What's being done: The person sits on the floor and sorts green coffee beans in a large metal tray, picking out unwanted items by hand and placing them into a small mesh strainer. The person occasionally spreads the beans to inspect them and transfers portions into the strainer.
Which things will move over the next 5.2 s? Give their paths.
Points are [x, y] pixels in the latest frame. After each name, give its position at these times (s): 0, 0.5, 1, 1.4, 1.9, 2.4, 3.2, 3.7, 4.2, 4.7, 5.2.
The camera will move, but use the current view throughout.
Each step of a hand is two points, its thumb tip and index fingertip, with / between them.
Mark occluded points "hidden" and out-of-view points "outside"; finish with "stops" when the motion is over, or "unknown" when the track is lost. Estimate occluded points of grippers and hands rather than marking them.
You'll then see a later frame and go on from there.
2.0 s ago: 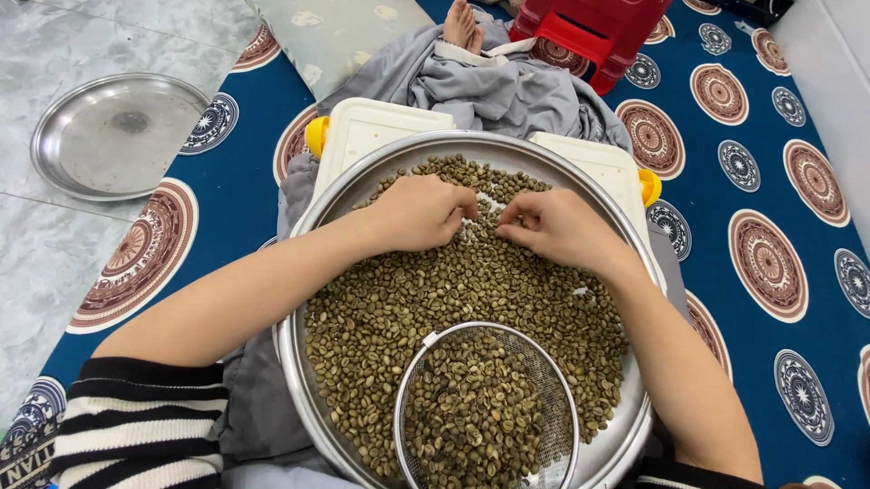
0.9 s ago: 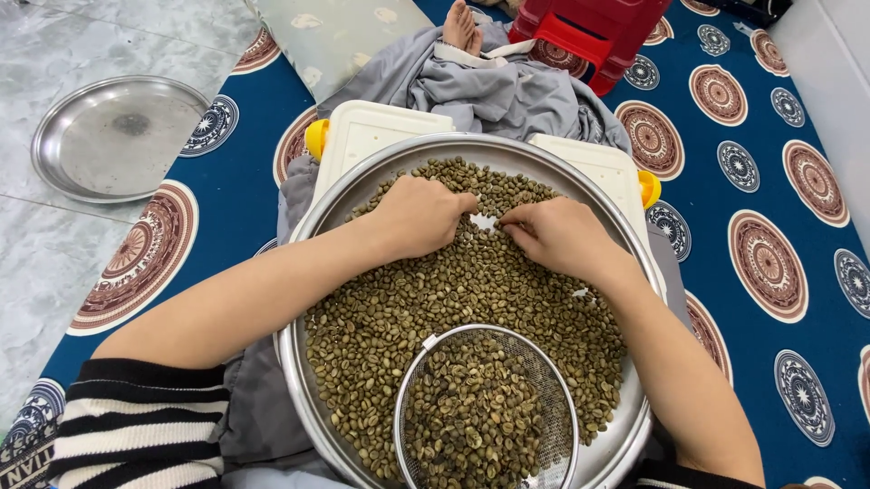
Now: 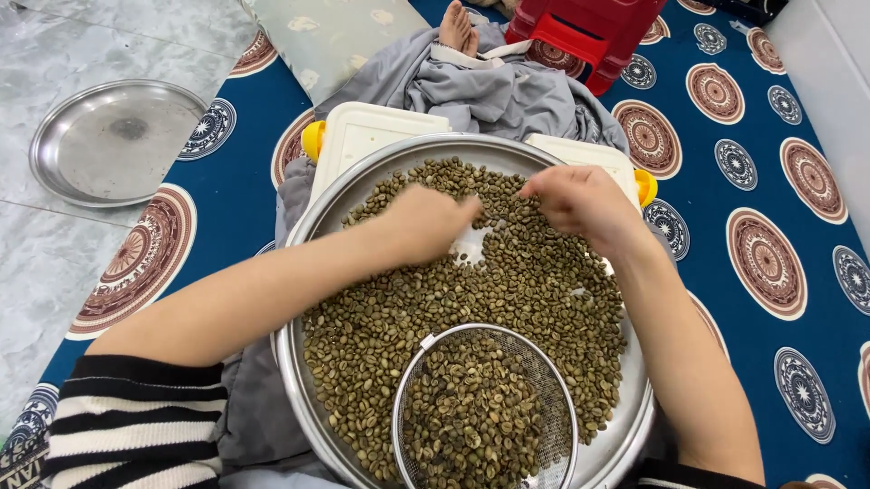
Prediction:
left hand: [461, 217]/[465, 208] [506, 296]/[479, 290] [457, 196]/[435, 193] [492, 233]/[476, 233] [592, 305]/[589, 295] [456, 179]/[444, 175] [531, 269]/[531, 271] [548, 308]/[545, 307] [548, 274]/[541, 269] [541, 260]/[534, 274] [547, 268]/[540, 289]
right hand: [540, 182]/[528, 198] [516, 244]/[527, 241] [568, 262]/[553, 247] [554, 263]/[555, 253] [624, 233]/[610, 242] [578, 281]/[571, 279] [591, 288]/[564, 292] [585, 300]/[571, 294] [581, 311]/[569, 305] [567, 318]/[553, 309] [569, 315]/[560, 303]

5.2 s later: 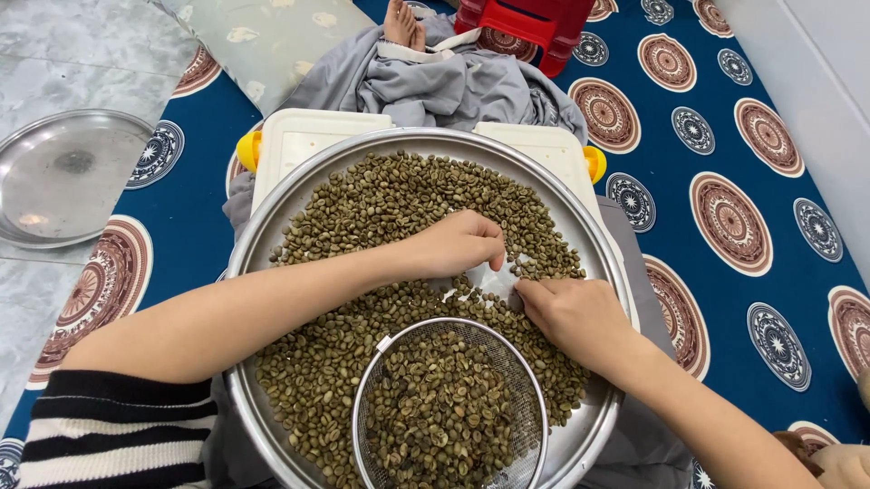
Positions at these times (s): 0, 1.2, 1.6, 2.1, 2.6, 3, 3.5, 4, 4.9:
left hand: [500, 253]/[496, 274] [498, 254]/[497, 271] [509, 225]/[502, 261] [494, 241]/[510, 245] [464, 250]/[478, 248] [468, 250]/[493, 251] [472, 247]/[487, 248] [465, 238]/[481, 230] [485, 243]/[492, 238]
right hand: [531, 297]/[521, 286] [527, 277]/[514, 266] [514, 257]/[503, 249] [524, 272]/[514, 259] [536, 282]/[520, 268] [547, 290]/[520, 270] [535, 269]/[509, 245] [531, 249]/[515, 236] [549, 242]/[534, 247]

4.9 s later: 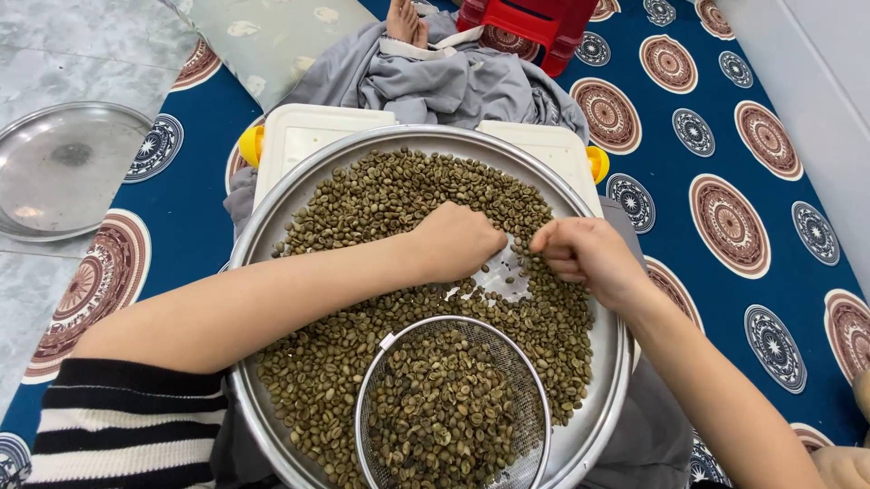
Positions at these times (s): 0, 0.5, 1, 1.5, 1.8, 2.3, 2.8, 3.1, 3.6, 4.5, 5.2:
small round mesh strainer: [453, 409] [453, 409] [453, 409] [453, 409] [453, 409] [453, 409] [453, 409] [453, 409] [448, 407] [412, 183] [422, 176]
left hand: [486, 242]/[493, 237] [494, 214]/[492, 232] [475, 227]/[483, 245] [496, 205]/[474, 231] [475, 264]/[451, 306] [449, 383]/[413, 450] [419, 394]/[458, 349] [389, 362]/[404, 322] [391, 356]/[401, 331] [341, 173]/[348, 157] [410, 230]/[422, 215]
right hand: [551, 242]/[535, 247] [520, 265]/[506, 257] [521, 251]/[515, 245] [482, 422]/[438, 415] [498, 282]/[482, 270] [477, 280]/[470, 267] [522, 385]/[502, 380] [464, 472]/[414, 436] [498, 415]/[449, 388] [580, 250]/[577, 248] [527, 313]/[511, 305]

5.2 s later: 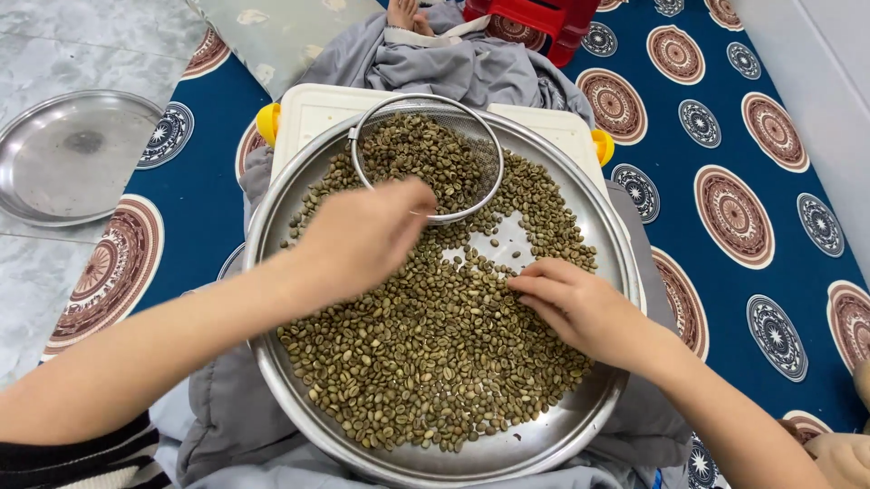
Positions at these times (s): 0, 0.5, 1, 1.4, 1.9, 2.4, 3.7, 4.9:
left hand: [415, 212]/[427, 198] [490, 315]/[503, 295] [498, 298]/[500, 295] [489, 258]/[494, 267] [469, 251]/[475, 267] [468, 250]/[475, 271] [442, 307]/[440, 309] [472, 294]/[470, 296]
right hand: [530, 297]/[514, 290] [535, 288]/[522, 281] [554, 287]/[545, 281] [544, 301]/[519, 301] [483, 304]/[479, 289] [528, 246]/[518, 266] [541, 317]/[536, 311] [506, 307]/[494, 294]

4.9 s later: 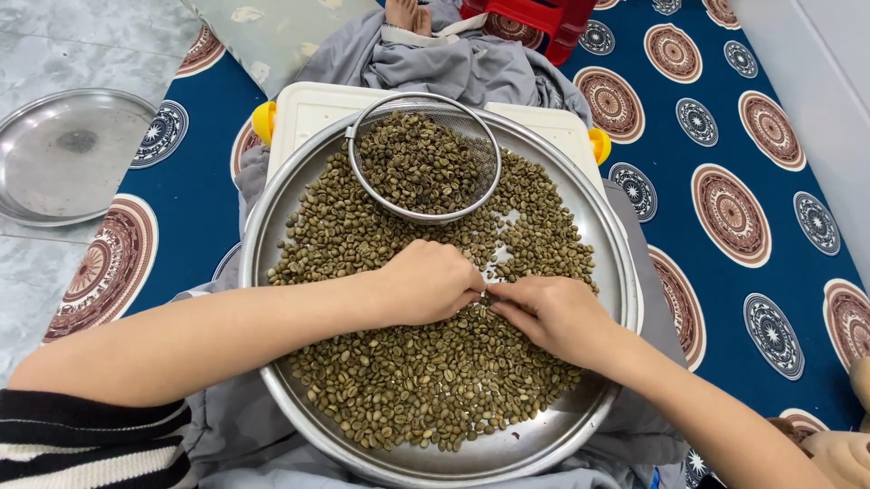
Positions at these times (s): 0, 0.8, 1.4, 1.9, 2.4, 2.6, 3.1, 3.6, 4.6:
left hand: [470, 290]/[468, 292] [477, 263]/[475, 259] [412, 149]/[432, 135] [449, 256]/[451, 264] [459, 278]/[459, 279] [474, 284]/[469, 277] [487, 278]/[467, 277] [481, 282]/[477, 274] [475, 259]/[478, 268]
right hand: [504, 304]/[492, 290] [492, 273]/[487, 261] [459, 171]/[439, 146] [491, 288]/[477, 281] [513, 294]/[487, 289] [511, 296]/[503, 292] [499, 292]/[501, 295] [493, 288]/[495, 287] [526, 240]/[514, 232]

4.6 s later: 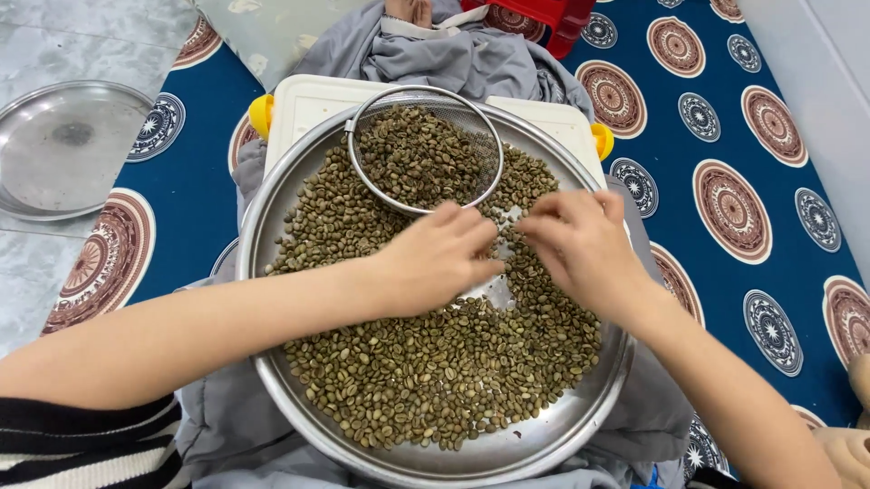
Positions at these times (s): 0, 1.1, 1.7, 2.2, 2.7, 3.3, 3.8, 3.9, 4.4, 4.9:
left hand: [480, 255]/[483, 263] [483, 262]/[478, 254] [484, 259]/[477, 262] [503, 273]/[498, 271] [492, 236]/[506, 227] [475, 267]/[476, 264] [481, 278]/[482, 272] [476, 283]/[476, 277] [477, 280]/[477, 278] [477, 290]/[467, 284]
right hand: [531, 236]/[519, 228] [540, 281]/[509, 267] [514, 282]/[511, 271] [525, 278]/[522, 278] [513, 282]/[512, 279] [505, 208]/[511, 208] [507, 244]/[501, 247] [522, 289]/[515, 290] [501, 295]/[504, 284] [495, 285]/[495, 287]

